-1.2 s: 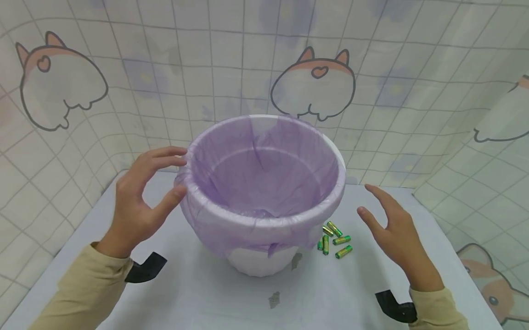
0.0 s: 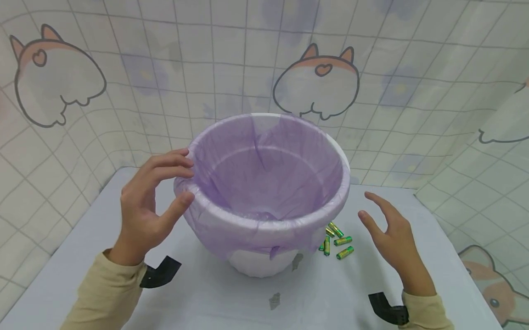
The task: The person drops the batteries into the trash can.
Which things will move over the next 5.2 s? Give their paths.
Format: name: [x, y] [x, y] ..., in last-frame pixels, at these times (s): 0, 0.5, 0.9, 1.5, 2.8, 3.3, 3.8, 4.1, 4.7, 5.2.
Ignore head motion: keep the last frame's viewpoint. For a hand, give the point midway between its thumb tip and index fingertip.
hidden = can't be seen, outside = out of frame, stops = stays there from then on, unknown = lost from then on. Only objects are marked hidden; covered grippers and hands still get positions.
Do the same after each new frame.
right hand: [357, 202] [355, 205] [355, 208] [356, 213] [344, 225] [342, 227] [341, 232] [340, 235] [339, 240] [340, 239]

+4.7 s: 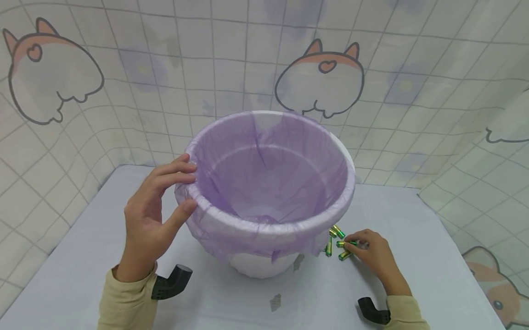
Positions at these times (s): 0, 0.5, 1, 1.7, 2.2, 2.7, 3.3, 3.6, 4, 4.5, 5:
green and gold battery: [346, 244] [347, 243] [346, 240] [350, 232] [351, 231] [352, 229] [354, 227] [355, 227] [360, 226] [363, 223] [366, 218]
right hand: [341, 240] [342, 240] [343, 236] [345, 230] [347, 227] [348, 226] [349, 225] [350, 224] [356, 223] [359, 221] [363, 217]

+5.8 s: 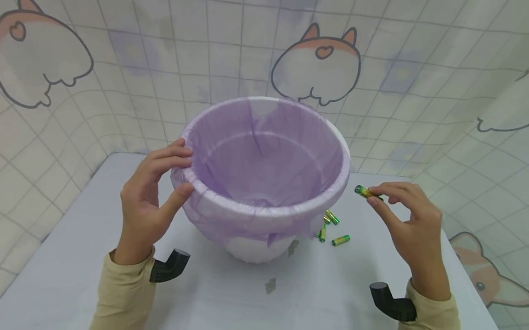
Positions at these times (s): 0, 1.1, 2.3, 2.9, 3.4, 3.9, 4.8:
green and gold battery: [368, 194] [365, 178] [346, 165] [337, 159] [325, 156] [317, 154] hidden
right hand: [366, 194] [361, 179] [343, 168] [335, 162] [324, 159] [316, 157] [319, 153]

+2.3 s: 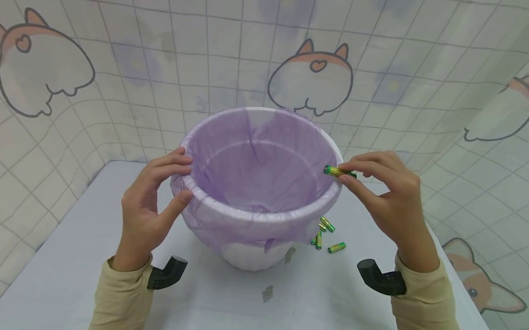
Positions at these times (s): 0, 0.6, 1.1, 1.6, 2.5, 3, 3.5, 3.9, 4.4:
green and gold battery: [340, 172] [331, 167] [320, 163] [312, 161] hidden hidden hidden hidden hidden
right hand: [337, 174] [330, 169] [318, 166] [311, 165] [314, 161] [323, 160] [328, 163] [328, 163] [335, 167]

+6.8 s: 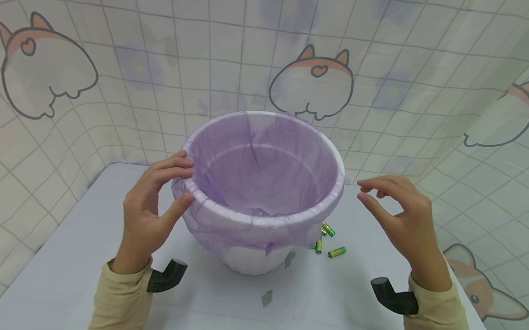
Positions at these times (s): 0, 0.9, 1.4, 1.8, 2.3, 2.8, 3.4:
right hand: [355, 189] [354, 202] [353, 208] [351, 211] [348, 217] [344, 219] [340, 221]

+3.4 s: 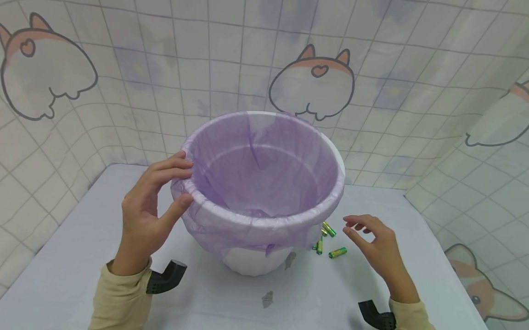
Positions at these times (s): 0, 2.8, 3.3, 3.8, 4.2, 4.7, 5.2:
green and gold battery: [338, 252] [339, 253] [339, 251] [339, 248] [337, 240] [335, 235] [336, 232]
right hand: [341, 222] [332, 250] [332, 250] [332, 247] [332, 238] [331, 233] [331, 231]

